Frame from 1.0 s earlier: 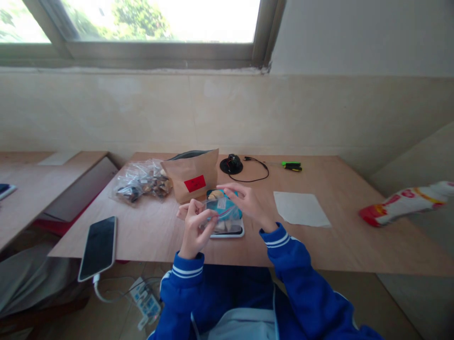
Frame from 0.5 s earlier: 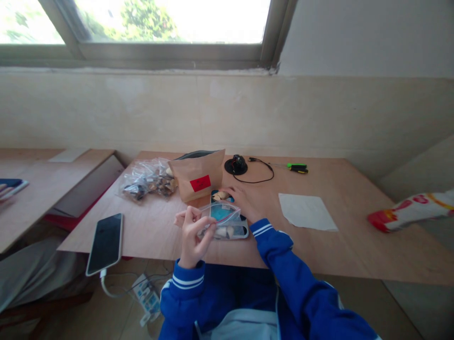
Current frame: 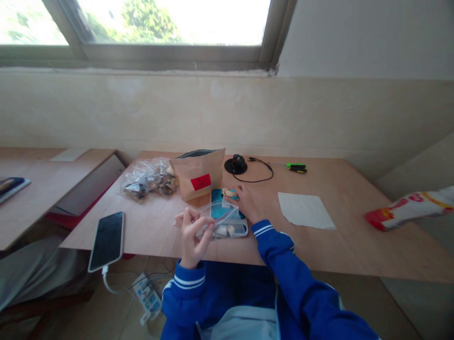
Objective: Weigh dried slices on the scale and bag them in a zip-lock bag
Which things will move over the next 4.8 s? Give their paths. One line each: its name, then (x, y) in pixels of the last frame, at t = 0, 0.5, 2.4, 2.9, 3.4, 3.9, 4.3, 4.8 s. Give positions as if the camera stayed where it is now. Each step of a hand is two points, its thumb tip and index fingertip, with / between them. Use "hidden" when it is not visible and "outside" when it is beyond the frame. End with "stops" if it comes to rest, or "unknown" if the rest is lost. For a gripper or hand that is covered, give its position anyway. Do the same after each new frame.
clear zip-lock bag: (219, 220) (224, 212) (234, 223) (240, 226) (239, 223) (238, 223) (235, 222) (228, 229)
bunch of pale dried slices: (229, 194) (230, 183) (241, 228) (249, 230) (245, 226) (243, 226) (240, 226) (233, 239)
left hand: (209, 223)/(214, 225) (221, 213)/(224, 216) unknown
right hand: (226, 197)/(228, 191) (230, 187)/(226, 181) (265, 210)/(255, 205) (275, 209)/(270, 210) (272, 207)/(266, 207) (273, 208)/(269, 211) (269, 210)/(262, 213) (255, 218)/(253, 220)

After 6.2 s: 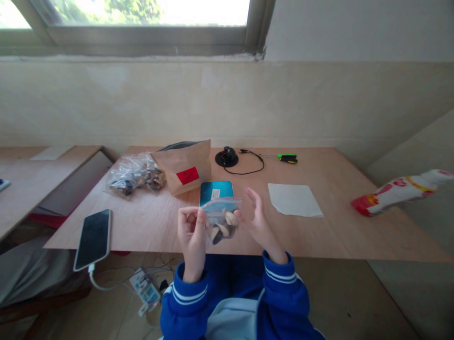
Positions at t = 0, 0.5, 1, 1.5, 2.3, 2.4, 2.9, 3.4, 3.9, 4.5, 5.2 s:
clear zip-lock bag: (220, 221) (224, 226) (219, 223) (210, 221) (213, 221) (214, 221) (218, 222) (221, 225) (217, 234) (224, 234) (219, 235)
bunch of pale dried slices: (228, 221) (236, 226) (230, 224) (217, 222) (223, 223) (224, 223) (228, 221) hidden hidden hidden hidden
left hand: (204, 210)/(200, 215) (197, 210)/(197, 212) (188, 210)/(189, 216) (178, 208)/(182, 212) (186, 209)/(190, 210) (186, 209)/(191, 210) (207, 213)/(211, 214) (213, 222)/(220, 222) (208, 225)/(218, 224) (218, 224)/(227, 227) (210, 221)/(209, 221)
right hand: (234, 210)/(244, 192) (250, 200)/(254, 198) (248, 202)/(251, 194) (238, 204)/(231, 205) (235, 205)/(232, 205) (234, 206)/(232, 207) (240, 207)/(238, 202) (216, 217)/(217, 215) (215, 223)/(212, 223) (234, 208)/(232, 212) (222, 221)/(221, 220)

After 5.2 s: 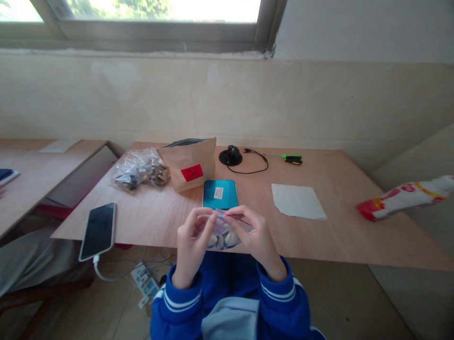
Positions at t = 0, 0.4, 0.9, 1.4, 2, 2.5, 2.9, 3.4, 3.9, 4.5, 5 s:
clear zip-lock bag: (223, 232) (223, 232) (223, 232) (229, 231) (260, 239) (266, 248) (266, 244) (222, 223) (221, 229) (221, 232) (223, 237)
bunch of pale dried slices: hidden hidden hidden hidden hidden hidden hidden (225, 229) (231, 231) (231, 234) (232, 240)
left hand: (215, 218)/(213, 218) (216, 219)/(214, 218) (219, 219)/(218, 220) (226, 223)/(230, 219) (256, 239)/(258, 231) (266, 245)/(271, 240) (263, 243)/(267, 238) (200, 218)/(201, 218) (194, 216)/(196, 218) (192, 215)/(194, 219) (203, 217)/(205, 219)
right hand: (227, 218)/(225, 218) (226, 216)/(224, 218) (229, 214)/(227, 218) (237, 214)/(232, 222) (259, 219)/(257, 223) (266, 226)/(265, 228) (267, 223)/(267, 231) (253, 223)/(254, 223) (250, 210)/(248, 212) (248, 211)/(245, 215) (242, 217)/(238, 219)

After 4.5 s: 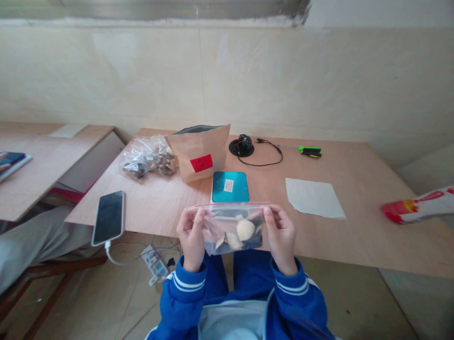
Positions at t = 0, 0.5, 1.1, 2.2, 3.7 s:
clear zip-lock bag: (233, 229) (235, 233) (231, 230) (231, 217) (228, 206)
bunch of pale dried slices: (244, 231) (245, 237) (242, 234) (238, 219) hidden
left hand: (202, 210)/(204, 213) (214, 212)/(216, 213) (219, 214)/(219, 213) (223, 210)/(222, 211) (222, 194)/(226, 199)
right hand: (264, 209)/(259, 211) (257, 214)/(252, 216) (250, 219)/(248, 220) (245, 210)/(245, 212) (232, 193)/(231, 204)

